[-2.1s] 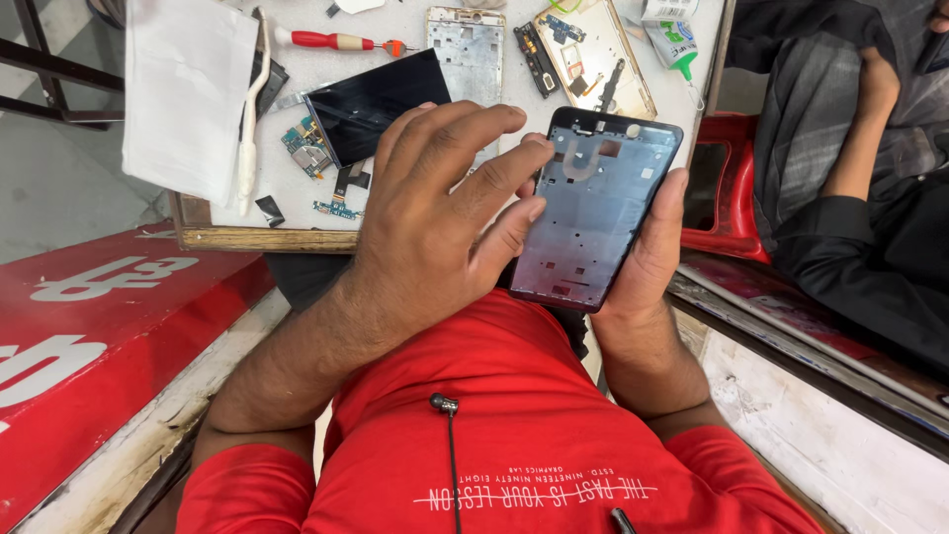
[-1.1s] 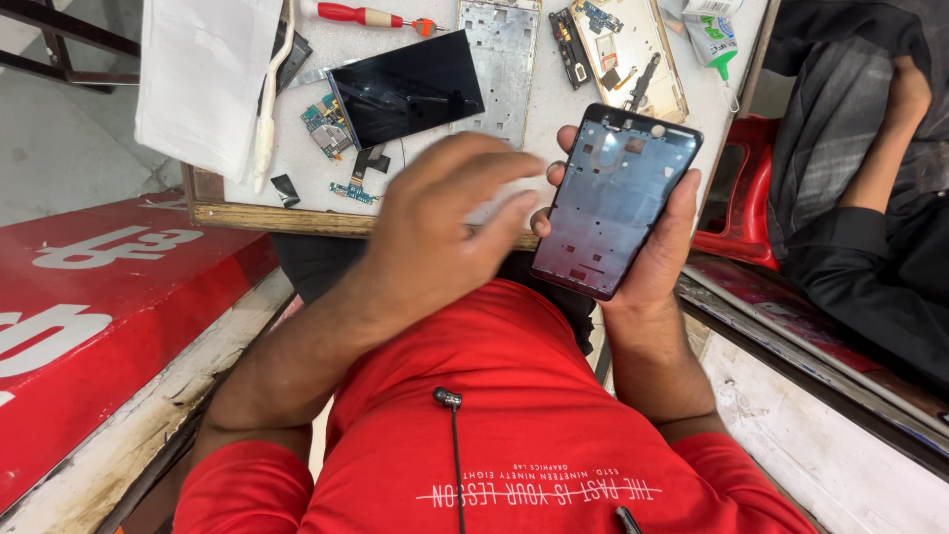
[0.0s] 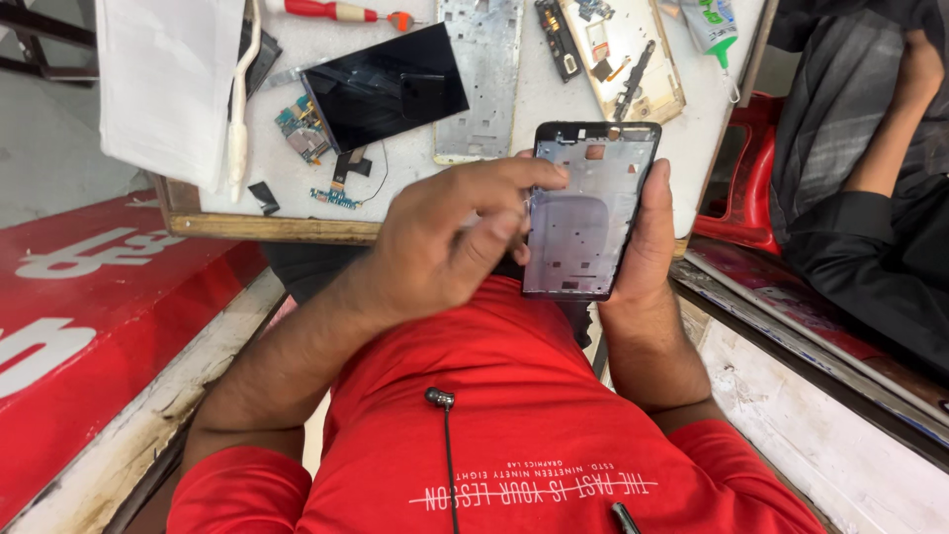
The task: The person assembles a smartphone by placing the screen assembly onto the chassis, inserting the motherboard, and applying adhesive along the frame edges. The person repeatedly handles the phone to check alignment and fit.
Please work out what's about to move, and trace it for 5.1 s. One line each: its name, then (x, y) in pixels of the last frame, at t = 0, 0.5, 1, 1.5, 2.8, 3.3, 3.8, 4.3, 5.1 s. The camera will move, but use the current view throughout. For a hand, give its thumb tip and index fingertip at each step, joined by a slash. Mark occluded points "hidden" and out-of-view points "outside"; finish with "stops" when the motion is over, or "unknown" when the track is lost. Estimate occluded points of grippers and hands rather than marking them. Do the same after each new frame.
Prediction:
black-rimmed metal phone chassis: (589, 211) (608, 196) (640, 193) (631, 190) (673, 181) (685, 185) (689, 186) (653, 193) (642, 197)
translucent blue protective film: (578, 223) (403, 145) (201, 116) (182, 40) (204, 61) stops
black display panel with flex cable: (384, 86) (384, 86) (384, 86) (384, 86) (518, 222) (522, 223) (531, 229) (614, 203) (643, 202)
left hand: (517, 224)/(514, 210) (368, 29)/(380, 51) (57, 15)/(43, 13) (199, 50)/outside (523, 317)/(440, 179) (527, 312)/(459, 180) (530, 313)/(470, 186) (589, 295)/(553, 161) (630, 294)/(662, 159)
right hand: (678, 163)/(587, 140) (696, 146)/(589, 122) (735, 160)/(638, 115) (728, 165)/(656, 105) (783, 221)/(809, 85) (765, 255)/(843, 115) (774, 259)/(872, 98) (793, 116)/(685, 125) (693, 249)/(740, 113)

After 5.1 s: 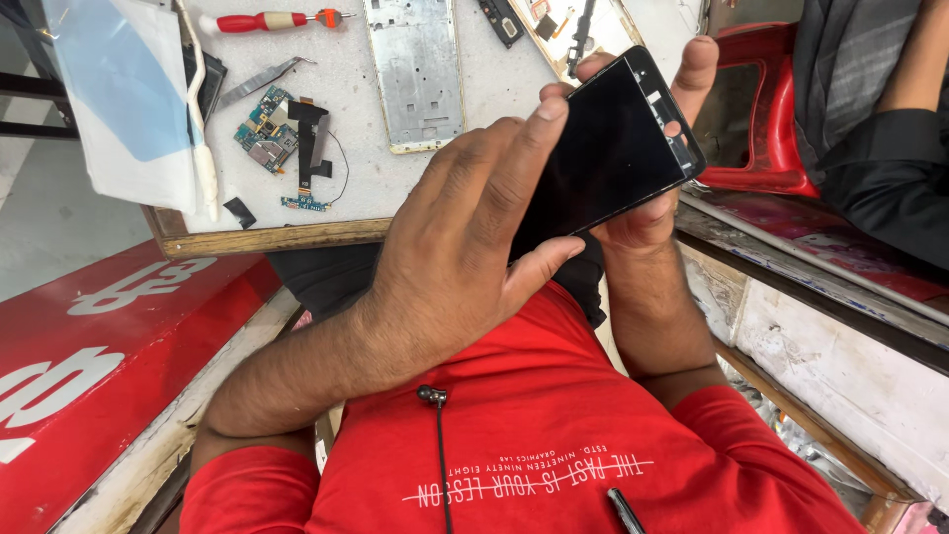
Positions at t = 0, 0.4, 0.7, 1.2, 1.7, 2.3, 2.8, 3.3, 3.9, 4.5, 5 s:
black-rimmed metal phone chassis: (601, 153) (613, 154) (559, 145) (542, 166) (544, 163) (534, 156) (528, 143) (537, 162) (533, 180) (515, 139) (626, 139)
black display panel with flex cable: (593, 157) (610, 157) (556, 148) (541, 169) (546, 166) (536, 158) (530, 146) (540, 164) (532, 183) (524, 138) (590, 166)
left hand: (592, 258)/(557, 103) (484, 196)/(462, 103) (464, 205)/(475, 146) (457, 221)/(459, 154) (446, 209)/(457, 155) (455, 212)/(437, 135) (459, 231)/(400, 124) (440, 200)/(450, 157) (441, 222)/(459, 179) (482, 187)/(523, 140) (544, 249)/(502, 154)
right hand: (658, 201)/(698, 41) (717, 186)/(718, 20) (691, 158)/(642, 44) (645, 128)/(638, 91) (671, 115)/(640, 95) (661, 118)/(629, 74) (640, 137)/(627, 46) (644, 135)/(641, 79) (623, 139)/(624, 104) (597, 122)/(625, 27) (703, 62)/(656, 11)

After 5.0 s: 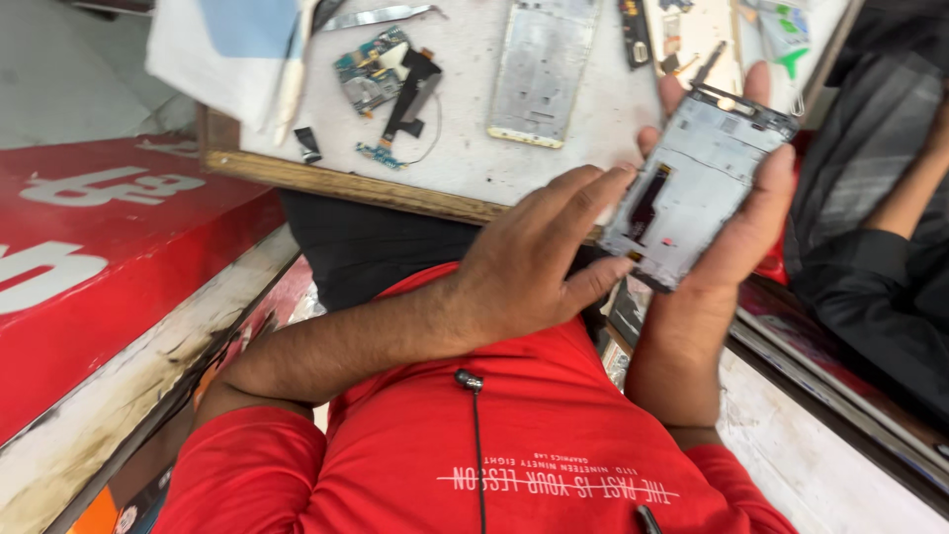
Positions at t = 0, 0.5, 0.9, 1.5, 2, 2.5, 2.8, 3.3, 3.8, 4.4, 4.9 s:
black-rimmed metal phone chassis: (697, 187) (702, 190) (683, 212) (669, 211) (615, 153) (600, 151) (600, 154) (612, 163) (594, 176) (589, 189) (598, 219)
black display panel with flex cable: (648, 200) (667, 211) (657, 239) (635, 237) (616, 168) (603, 162) (604, 162) (615, 169) (596, 182) (591, 196) (599, 226)
left hand: (628, 269)/(621, 171) (361, 116)/(329, 67) (415, 112)/(408, 62) (581, 250)/(584, 221) (577, 227)/(596, 166) (560, 179)/(581, 173) (566, 186)/(575, 188) (535, 175)/(554, 173) (537, 181)/(550, 142) (547, 184)/(564, 149) (556, 203)/(576, 175)
right hand: (798, 142)/(757, 83) (803, 162)/(764, 98) (805, 163)/(742, 85) (777, 179)/(708, 124) (564, 193)/(641, 93) (546, 184)/(636, 85) (549, 181)/(620, 108) (695, 173)/(753, 107) (662, 200)/(659, 181) (643, 213)/(642, 219) (647, 216)/(638, 218)

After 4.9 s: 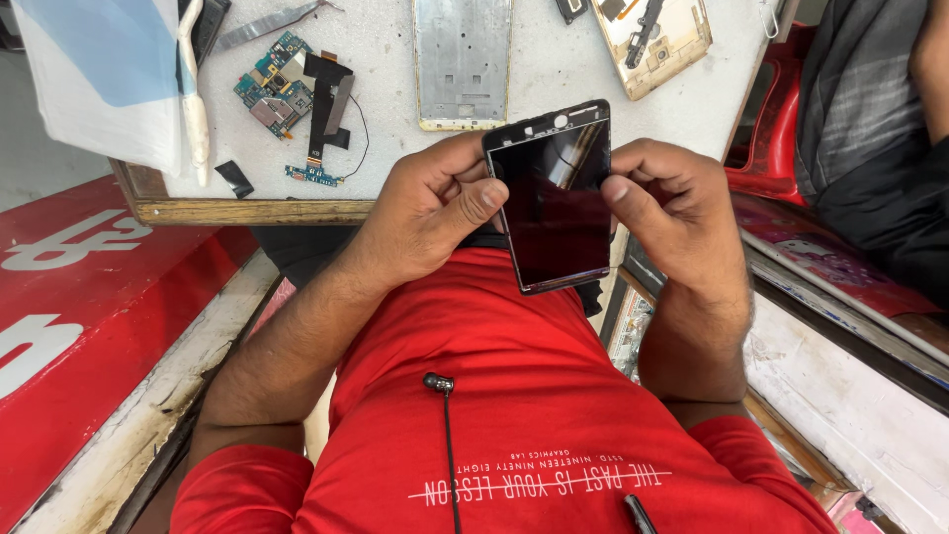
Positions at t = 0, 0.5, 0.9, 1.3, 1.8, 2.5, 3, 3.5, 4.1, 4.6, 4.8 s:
black-rimmed metal phone chassis: (553, 197) (556, 203) (555, 204) (553, 206) (565, 128) (535, 152) (565, 146) (582, 158) (597, 183) (615, 167) (618, 165)
black display panel with flex cable: (555, 205) (558, 210) (555, 211) (554, 213) (562, 135) (527, 159) (552, 159) (570, 178) (592, 191) (615, 178) (615, 176)
left hand: (496, 191)/(523, 151) (503, 194)/(527, 178) (499, 184)/(529, 159) (500, 197)/(528, 169) (565, 219)/(486, 50) (529, 231)/(528, 74) (560, 232)/(514, 77) (517, 165)/(523, 176) (530, 178)/(545, 171) (549, 187)/(556, 171) (559, 207)/(551, 145)
right hand: (609, 184)/(600, 188) (606, 189)/(608, 203) (615, 182)/(599, 181) (602, 185)/(606, 198) (606, 145)/(602, 150) (579, 210)/(589, 165) (575, 178)/(598, 29) (627, 191)/(617, 23) (672, 181)/(616, 31) (722, 146)/outside (719, 152)/outside

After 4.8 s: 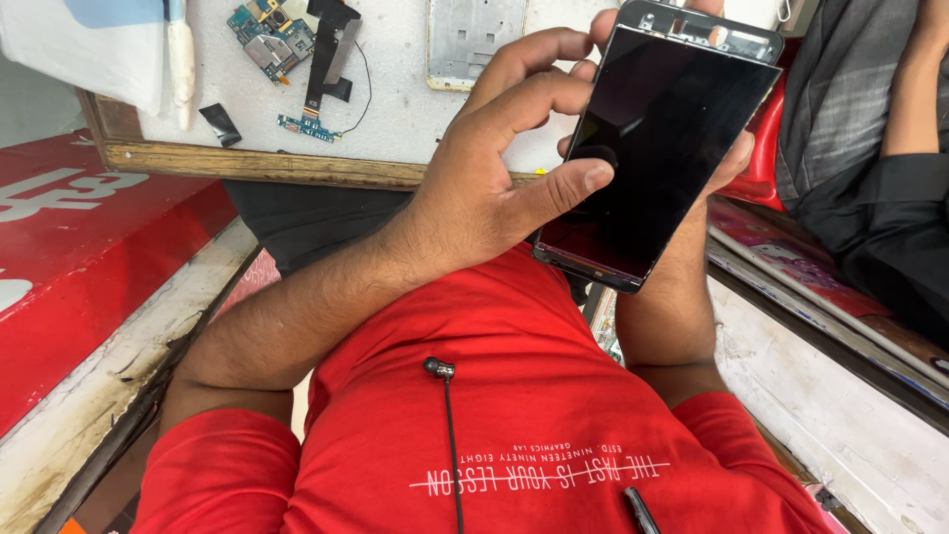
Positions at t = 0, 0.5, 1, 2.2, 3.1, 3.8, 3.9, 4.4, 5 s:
black-rimmed metal phone chassis: (657, 145) (664, 162) (651, 159) (659, 163) (637, 127) (625, 114) (618, 108) (580, 90) (662, 90)
black display panel with flex cable: (657, 156) (662, 170) (645, 167) (655, 168) (633, 132) (621, 120) (613, 114) (577, 97) (616, 105)
left hand: (600, 183)/(593, 120) (605, 208)/(598, 84) (614, 237)/(556, 64) (565, 195)/(582, 156) (564, 174)/(575, 136) (298, 81)/(276, 40) (354, 115)/(340, 68) (540, 148)/(544, 116) (579, 246)/(588, 147)
right hand: (767, 136)/outside (756, 177)/outside (716, 198)/(732, 15) (718, 202)/(772, 44) (636, 165)/(701, 80) (624, 144)/(671, 77) (621, 143)/(664, 71) (635, 135)/(686, 51) (748, 99)/(655, 25)

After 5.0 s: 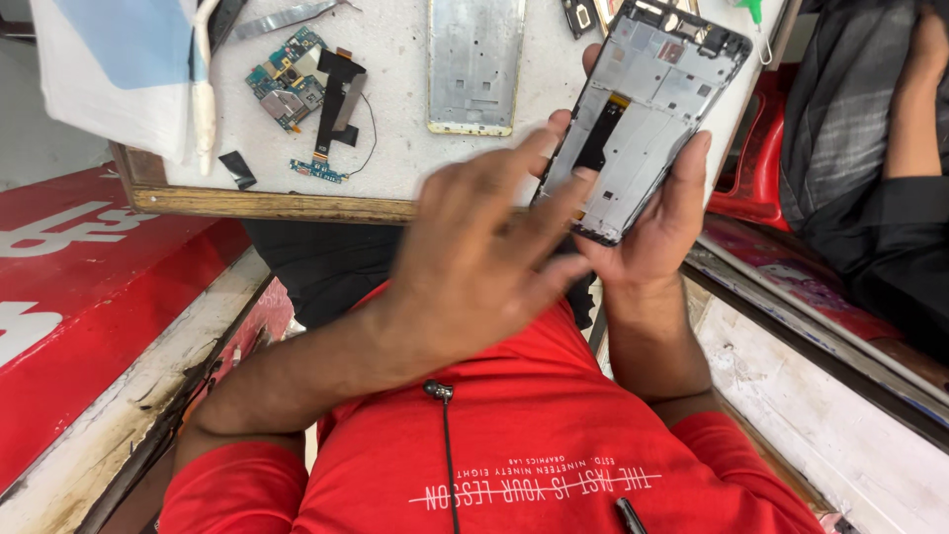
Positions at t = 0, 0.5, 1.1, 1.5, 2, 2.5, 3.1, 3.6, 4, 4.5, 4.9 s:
black-rimmed metal phone chassis: (642, 122) (622, 133) (571, 129) (548, 132) (525, 97) stops
black display panel with flex cable: (599, 136) (617, 139) (569, 134) (552, 136) (531, 108) (531, 108) (531, 108) hidden hidden hidden hidden
white-rimmed metal phone frame: (476, 55) (476, 55) (498, 18) outside (505, 155) (544, 129) (548, 144) (532, 149) (543, 142) (552, 145) (547, 150)
left hand: (569, 269)/(568, 178) (265, 145)/(233, 107) (541, 54)/outside (474, 58)/outside (457, 190)/(500, 112) (503, 199)/(502, 133) (500, 169)/(482, 139) (472, 139)/(468, 115) (474, 140)/(473, 124) (481, 148)/(482, 131) (482, 146)/(483, 136)
right hand: (721, 129)/(633, 62) (610, 195)/(632, 118) (533, 180)/(552, 105) (536, 189)/(552, 116) (553, 158)/(583, 30) (566, 119)/(597, 21) (574, 151)/(668, 74) (561, 177)/(662, 130) (571, 158)/(677, 93) (574, 159)/(675, 86) (571, 156)/(659, 76)

